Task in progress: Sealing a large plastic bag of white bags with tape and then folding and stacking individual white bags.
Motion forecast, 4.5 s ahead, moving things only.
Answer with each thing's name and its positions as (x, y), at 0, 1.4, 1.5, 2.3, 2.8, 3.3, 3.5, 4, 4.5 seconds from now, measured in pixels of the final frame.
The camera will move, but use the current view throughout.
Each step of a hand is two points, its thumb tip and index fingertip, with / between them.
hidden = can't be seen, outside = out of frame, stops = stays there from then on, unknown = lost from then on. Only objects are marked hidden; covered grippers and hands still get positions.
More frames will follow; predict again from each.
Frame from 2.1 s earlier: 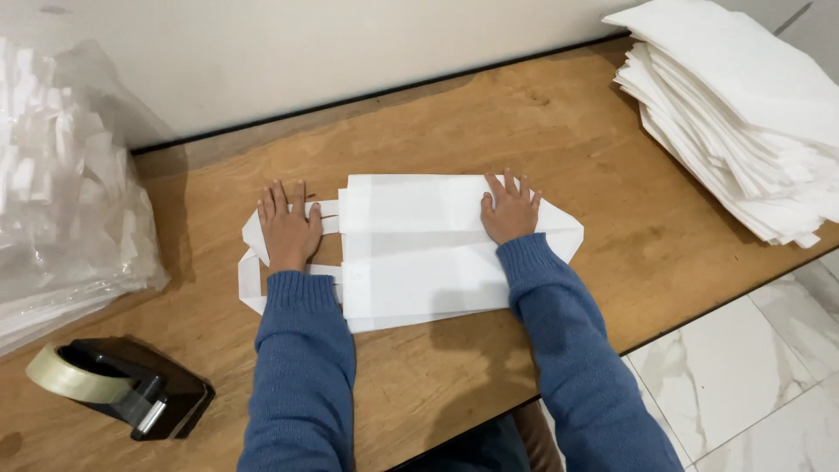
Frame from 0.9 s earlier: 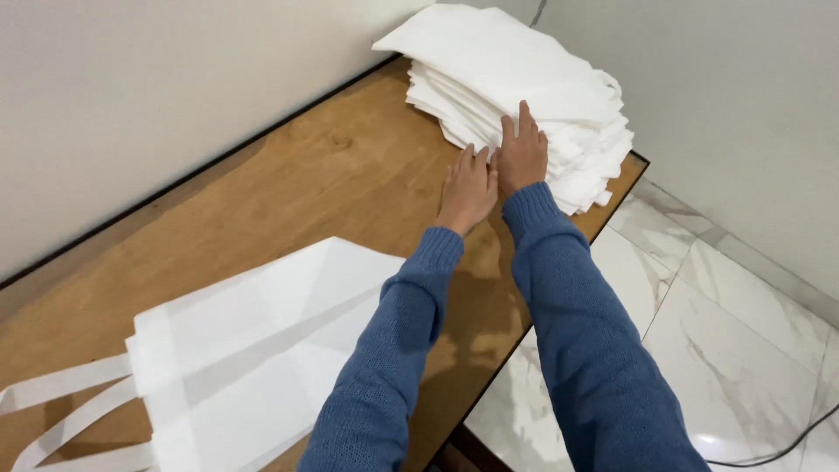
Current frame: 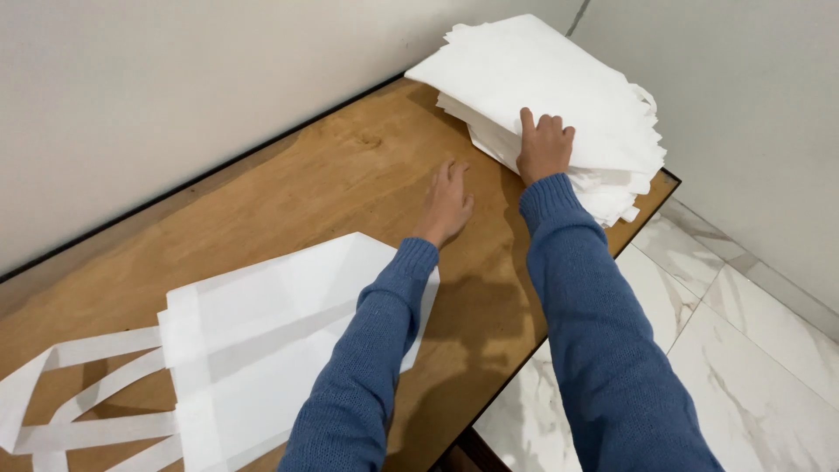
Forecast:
white tote bag: (531, 89) (262, 354) stops
white tote bag: hidden (538, 94) (538, 94) (538, 94) (538, 94) (538, 94) (538, 94) (538, 94) (511, 105)
left hand: (469, 196)/(466, 165) (26, 412)/outside (24, 389)/outside (256, 332)/(245, 304) (251, 331)/(237, 299) (316, 309)/(309, 270) (400, 283)/(394, 248) (493, 228)/(489, 201) (414, 166)/(349, 129)
right hand: (531, 147)/(527, 117) (284, 277)/(293, 249) (270, 289)/(269, 258) (267, 293)/(269, 266) (271, 281)/(274, 263) (349, 256)/(347, 239) (398, 241)/(393, 220) (548, 167)/(558, 125) (574, 121)/(569, 113)

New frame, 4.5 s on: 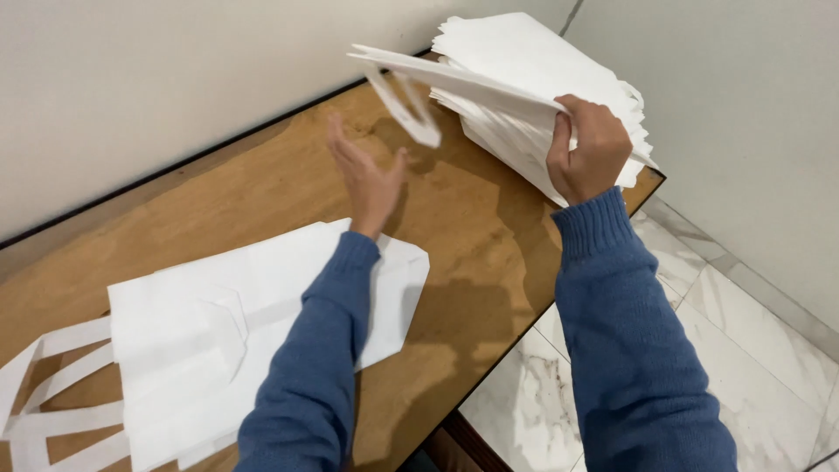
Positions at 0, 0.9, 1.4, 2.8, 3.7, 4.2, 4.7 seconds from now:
white tote bag: (498, 92) (267, 315) (259, 318) (288, 316) (296, 282) (267, 322) (287, 299)
left hand: (402, 153)/(337, 113) (109, 329)/(102, 298) (80, 309)/(77, 272) (187, 334)/(152, 312) (225, 346)/(202, 307) (83, 370)/outside (278, 342)/(274, 326)
right hand: (560, 110)/(555, 102) (316, 218)/(318, 201) (321, 220)/(325, 211) (229, 444)/(205, 355) (340, 270)/(325, 276) (210, 402)/(211, 386) (239, 403)/(243, 389)

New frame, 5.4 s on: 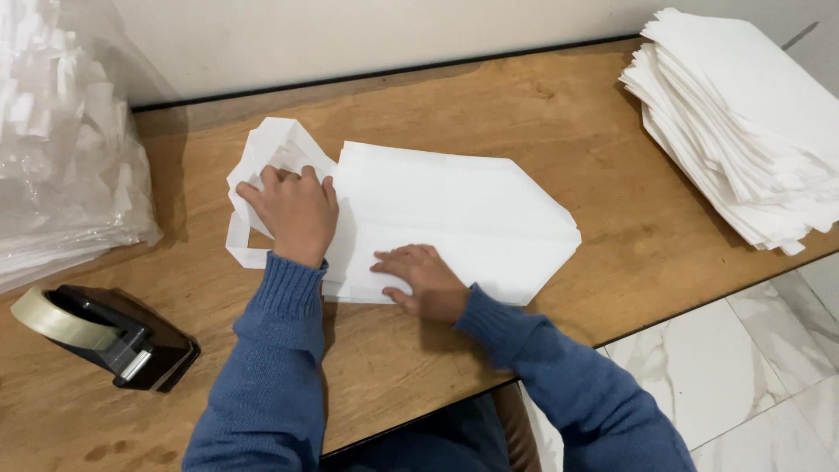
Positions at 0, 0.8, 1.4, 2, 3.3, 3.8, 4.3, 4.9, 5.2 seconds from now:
stack of white tote bags: hidden (431, 256) (448, 164) (430, 175) (464, 161) (451, 171) (446, 182) (455, 184) (462, 184)
left hand: (325, 178)/(310, 187) (372, 214)/(342, 219) (349, 174)/(316, 152) (347, 144)/(302, 132) (390, 217)/(366, 180) (385, 157)/(341, 126) (394, 166)/(356, 145) (384, 146)/(341, 149) (373, 188)/(355, 166)
right hand: (385, 292)/(374, 270) (452, 213)/(464, 178) (492, 159)/(505, 105) (458, 138)/(460, 120) (499, 69)/(486, 61) (454, 123)/(453, 105) (459, 149)/(451, 119) (476, 127)/(499, 137) (491, 99)/(510, 109)

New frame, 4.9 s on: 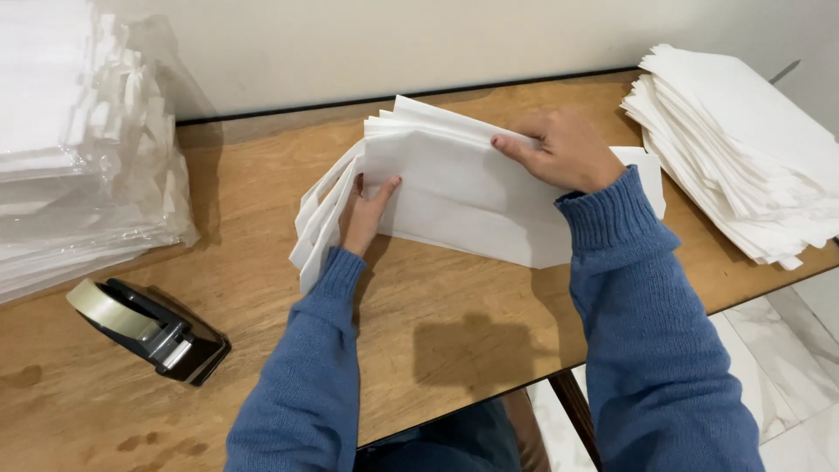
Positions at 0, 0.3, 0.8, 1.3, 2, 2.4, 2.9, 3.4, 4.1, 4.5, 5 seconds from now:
stack of white tote bags: (478, 190) (484, 190) (481, 192) (474, 192) (495, 178) (485, 177) (437, 220) (455, 214) stops
white tote bag: (741, 108) (741, 108) (741, 108) (741, 108) (741, 108) (741, 108) (741, 108) (741, 108) (741, 108) (742, 118) (716, 95)
left hand: (413, 156)/(369, 161) (400, 196)/(382, 176) (408, 187)/(375, 147) (417, 172)/(374, 157) (397, 184)/(378, 160) (373, 175)/(365, 150) (341, 191)/(336, 194) (436, 169)/(423, 153) (675, 207)/(671, 199) (662, 196)/(656, 187) (579, 55)/(559, 6)
right hand: (496, 141)/(516, 150) (510, 117)/(526, 127) (490, 130)/(462, 112) (468, 184)/(459, 118) (602, 212)/(617, 182) (612, 176)/(622, 140) (515, 201)/(522, 183) (527, 194)/(529, 179) (711, 172)/(754, 142) (699, 173)/(732, 159) outside

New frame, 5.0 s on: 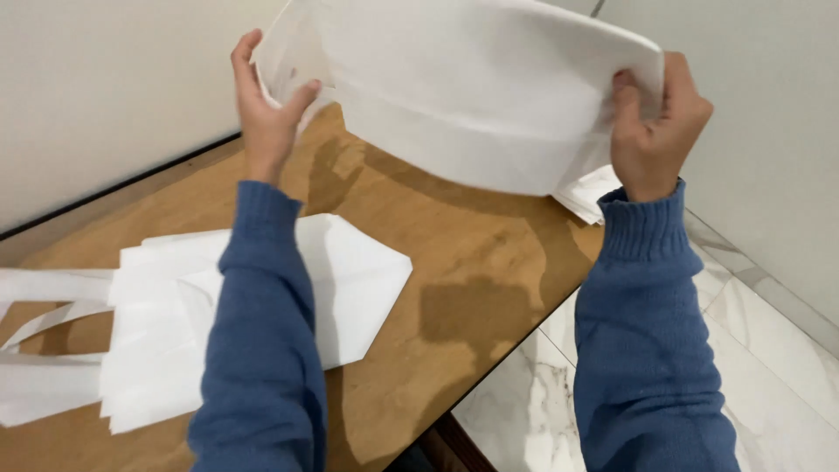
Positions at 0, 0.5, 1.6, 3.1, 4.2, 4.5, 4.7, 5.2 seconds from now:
white tote bag: (478, 92) (257, 279) (214, 337) (202, 328) (235, 307) stops
white tote bag: hidden (467, 89) (467, 89) (467, 89) (467, 89) (467, 89) (551, 24) hidden
left hand: (316, 83)/(259, 35) outside (71, 345)/(115, 323) (164, 346)/(148, 316) (417, 217)/(414, 193) (505, 161)/(509, 146) (519, 152)/(518, 132) (501, 105)/(512, 84)
right hand: (632, 79)/(631, 83) (360, 204)/(366, 179) (116, 421)/(136, 341) (165, 367)/(146, 318) (431, 176)/(434, 152) (555, 106)/(584, 61) (579, 106)/(574, 94) (575, 81)/(555, 71)

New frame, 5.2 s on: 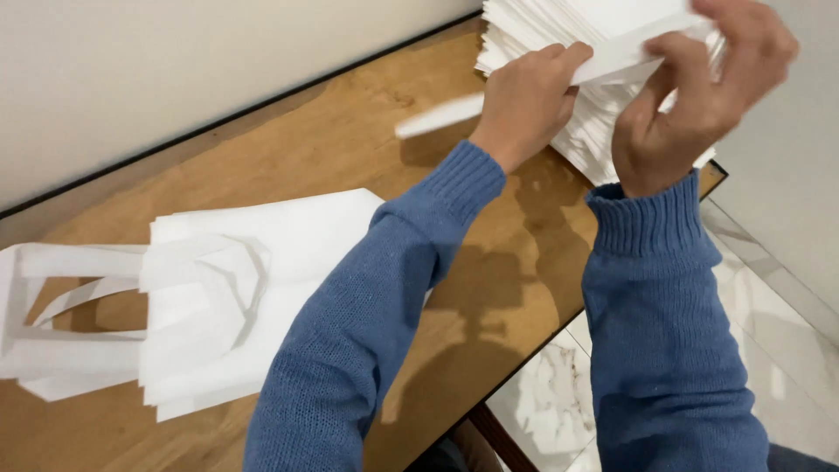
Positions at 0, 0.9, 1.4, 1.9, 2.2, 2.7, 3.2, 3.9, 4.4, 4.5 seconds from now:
stack of white tote bags: (269, 295) (269, 295) (269, 295) (269, 295) (269, 295) (301, 284) (173, 232) (178, 251) (227, 255) (248, 263)
white tote bag: (616, 52) (330, 151) (200, 295) (271, 293) (260, 294) hidden hidden hidden hidden hidden
left hand: (566, 83)/(582, 60) (255, 326)/(229, 263) (150, 302)/(59, 283) (93, 328)/outside (138, 357)/(138, 345) (199, 289)/(185, 308) (16, 319)/(15, 324) (60, 345)/(18, 316) (65, 320)/(57, 307) (113, 311)/(96, 305)
right hand: (678, 63)/(661, 51) (347, 221)/(338, 181) (241, 318)/(196, 300) (257, 366)/(244, 333) (264, 353)/(257, 332) (362, 255)/(385, 212) (306, 205)/(320, 153) (360, 206)/(338, 154) (373, 187)/(362, 141) (366, 201)/(360, 161)

